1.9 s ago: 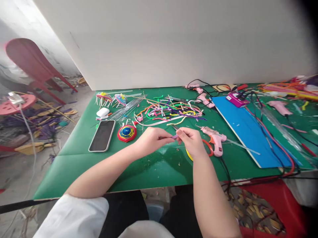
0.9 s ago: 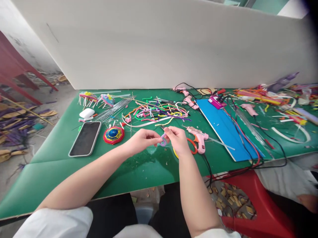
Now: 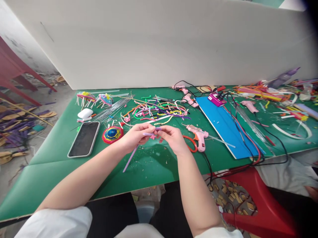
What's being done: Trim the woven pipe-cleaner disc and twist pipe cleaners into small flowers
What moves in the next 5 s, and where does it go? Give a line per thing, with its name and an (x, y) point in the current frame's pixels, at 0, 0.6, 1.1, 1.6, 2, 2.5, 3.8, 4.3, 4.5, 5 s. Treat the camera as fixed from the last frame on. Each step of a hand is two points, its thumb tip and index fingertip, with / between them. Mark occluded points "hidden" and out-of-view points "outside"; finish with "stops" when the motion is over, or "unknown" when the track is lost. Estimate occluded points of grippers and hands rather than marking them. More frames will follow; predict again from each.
purple pipe cleaner: (135, 150) (138, 153) (140, 156) (151, 156) (147, 162) (145, 153) (131, 158) (126, 166) (145, 134) (124, 166)
left hand: (156, 127)/(153, 134) (155, 135)/(161, 128) (155, 138)/(159, 134) (155, 133)/(155, 131) (154, 129)/(152, 128) (153, 126)/(151, 122) (155, 131)/(157, 122) (152, 133)/(157, 129) (153, 131)/(155, 126) (152, 131)/(155, 126)
right hand: (159, 130)/(156, 129) (162, 125)/(161, 128) (157, 128)/(157, 132) stops

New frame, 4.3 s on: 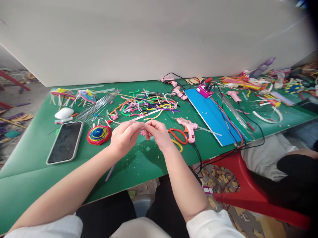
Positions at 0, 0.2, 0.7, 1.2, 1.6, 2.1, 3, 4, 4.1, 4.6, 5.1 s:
purple pipe cleaner: (112, 168) (132, 132) (110, 168) (129, 147) (121, 150) (142, 117) (140, 131) (133, 123) (134, 121) (137, 125) (139, 123)
left hand: (140, 129)/(145, 125) (140, 128)/(142, 122) (139, 127)/(142, 122) (141, 124)/(137, 112) (141, 122)/(137, 109) (143, 123)/(143, 125) (144, 135)/(147, 134) (143, 126)/(142, 125) (143, 125)/(143, 124) (143, 128)/(142, 126) (142, 129)/(141, 126)
right hand: (144, 124)/(144, 129) (144, 125)/(144, 130) (144, 125)/(143, 129) (143, 125)/(142, 127) (144, 126)/(142, 128) (144, 124)/(144, 126) (144, 131)/(146, 133) (145, 124)/(146, 126) (145, 124)/(146, 126) (145, 125)/(145, 129) (143, 127)/(143, 127)

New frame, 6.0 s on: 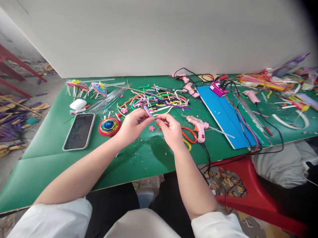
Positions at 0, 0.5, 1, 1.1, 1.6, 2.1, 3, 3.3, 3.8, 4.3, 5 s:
purple pipe cleaner: (148, 112) (149, 111) (150, 113) (150, 113) (149, 113) (150, 117) (150, 113) (149, 111) (150, 109) (150, 111) (131, 150)

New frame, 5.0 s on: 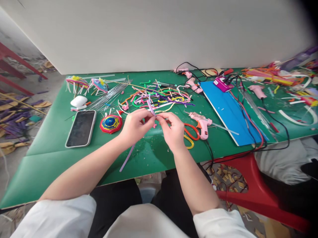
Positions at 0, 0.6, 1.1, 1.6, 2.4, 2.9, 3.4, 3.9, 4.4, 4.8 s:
purple pipe cleaner: (133, 147) (150, 134) (185, 152) (214, 123) (206, 80) (136, 64) (150, 82) (149, 121) (148, 116) (149, 112)
left hand: (154, 117)/(154, 123) (155, 121)/(163, 116) (153, 122)/(160, 121) (154, 120)/(156, 118) (153, 116)/(153, 115) (156, 115)/(152, 115) (155, 114)/(152, 116) (154, 118)/(155, 117) stops
right hand: (159, 117)/(155, 117) (164, 113)/(162, 114) (158, 116)/(157, 117) (156, 118)/(154, 118) (155, 117)/(155, 118) (157, 116)/(157, 117) (157, 117)/(158, 119) (157, 117)/(159, 118) (158, 117)/(160, 120) (158, 118)/(157, 118)

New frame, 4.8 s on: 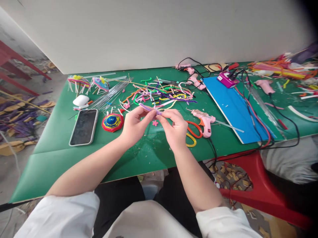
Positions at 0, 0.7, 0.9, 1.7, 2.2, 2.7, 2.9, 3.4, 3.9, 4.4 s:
purple pipe cleaner: (149, 110) (154, 105) (158, 104) (155, 108) (154, 107) (157, 109) (157, 109) (156, 111) (156, 111) (158, 115)
left hand: (156, 113)/(157, 114) (155, 113)/(152, 102) (154, 114)/(152, 91) (157, 117)/(157, 96) (157, 116)/(155, 95) (160, 120)/(157, 97) (160, 120)/(157, 96) (159, 122)/(158, 99) (161, 121)/(159, 97) (157, 121)/(162, 102)
right hand: (159, 115)/(158, 116) (158, 116)/(155, 111) (160, 115)/(158, 109) (160, 117)/(156, 116) (160, 117)/(159, 117) (162, 116)/(161, 118) (162, 115)/(160, 117) (161, 116)/(161, 120) stops

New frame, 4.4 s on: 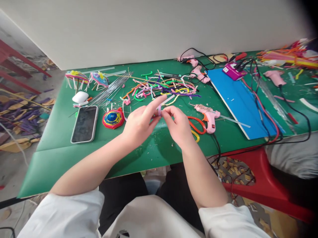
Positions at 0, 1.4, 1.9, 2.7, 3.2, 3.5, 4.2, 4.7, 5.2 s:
purple pipe cleaner: (159, 110) (139, 141) (123, 127) (130, 127) (112, 120) (118, 118) (131, 69) (151, 85) (112, 104)
left hand: (158, 117)/(163, 97) (164, 116)/(163, 111) (161, 110)/(161, 114) (165, 117)/(166, 118) (158, 108)/(158, 105) (159, 109)/(158, 103) (152, 109)/(157, 102) (155, 116)/(158, 113) (152, 114)/(157, 113)
right hand: (162, 111)/(162, 116) (164, 108)/(164, 110) (163, 108)/(163, 109) (168, 105)/(167, 107) (160, 109)/(159, 108) (161, 109)/(159, 108) (154, 118)/(155, 118) (151, 124)/(153, 127) (154, 119)/(154, 119)

